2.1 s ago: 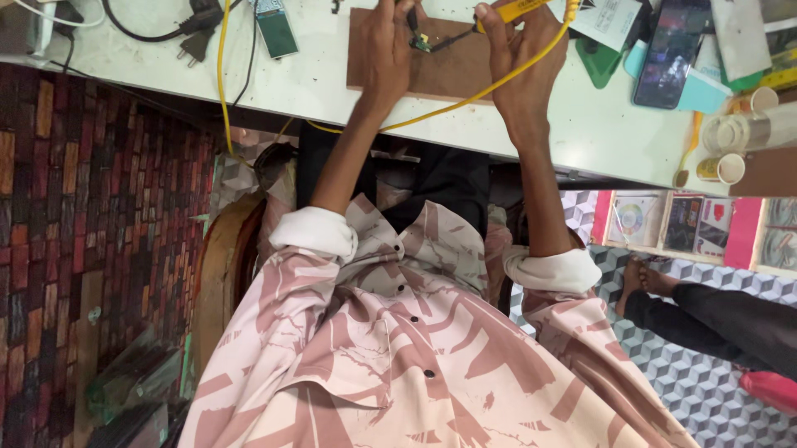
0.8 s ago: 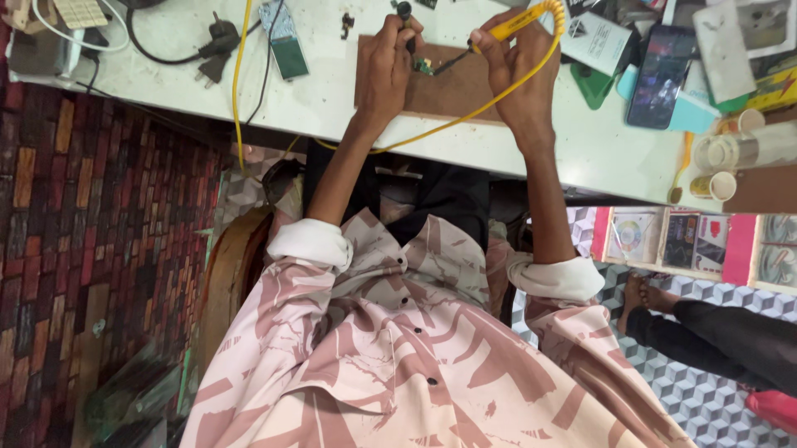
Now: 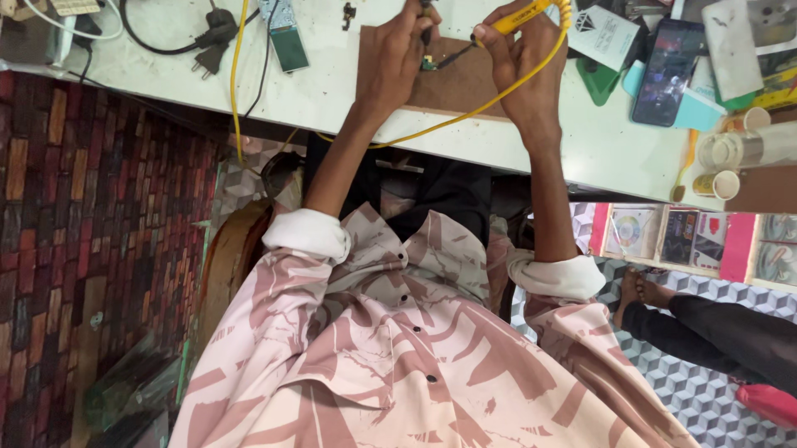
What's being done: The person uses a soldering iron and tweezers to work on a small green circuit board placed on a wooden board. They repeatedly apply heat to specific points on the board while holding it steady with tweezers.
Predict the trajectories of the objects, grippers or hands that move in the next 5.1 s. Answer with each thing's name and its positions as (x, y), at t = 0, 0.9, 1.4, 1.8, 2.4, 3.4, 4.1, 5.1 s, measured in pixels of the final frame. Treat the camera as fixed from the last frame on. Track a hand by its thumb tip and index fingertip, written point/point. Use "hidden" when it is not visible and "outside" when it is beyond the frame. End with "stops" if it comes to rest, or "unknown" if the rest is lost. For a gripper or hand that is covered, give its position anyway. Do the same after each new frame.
yellow soldering iron: (506, 25) (504, 28) (542, 31) outside outside (560, 37) (541, 59) (534, 59)
black-handled tweezers: (426, 25) (419, 21) (417, 13) (414, 9) (413, 6) (407, 11) (416, 32) hidden
left hand: (424, 22)/outside (414, 24)/(425, 2) (412, 18)/(423, 3) (408, 15)/(416, 12) (408, 16)/(418, 5) (397, 24)/(414, 13) (407, 24)/outside unknown
right hand: (476, 24)/(492, 26) (474, 30)/(493, 30) (535, 24)/(538, 16) outside outside (574, 35)/(561, 25) (565, 42)/(547, 53) (558, 50)/(540, 63)

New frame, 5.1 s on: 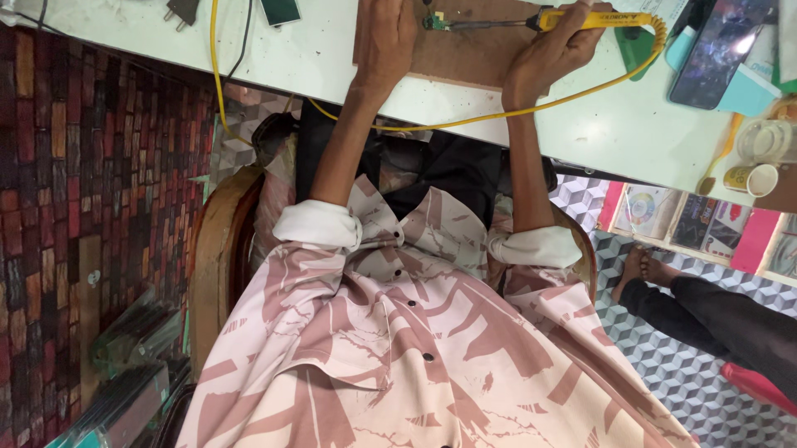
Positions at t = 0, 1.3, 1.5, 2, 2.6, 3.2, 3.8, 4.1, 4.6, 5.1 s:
yellow soldering iron: (558, 20) outside outside outside outside (543, 6) (582, 37) outside outside outside
right hand: (587, 10)/(565, 24) outside outside outside outside outside (571, 28)/(582, 22) outside outside outside

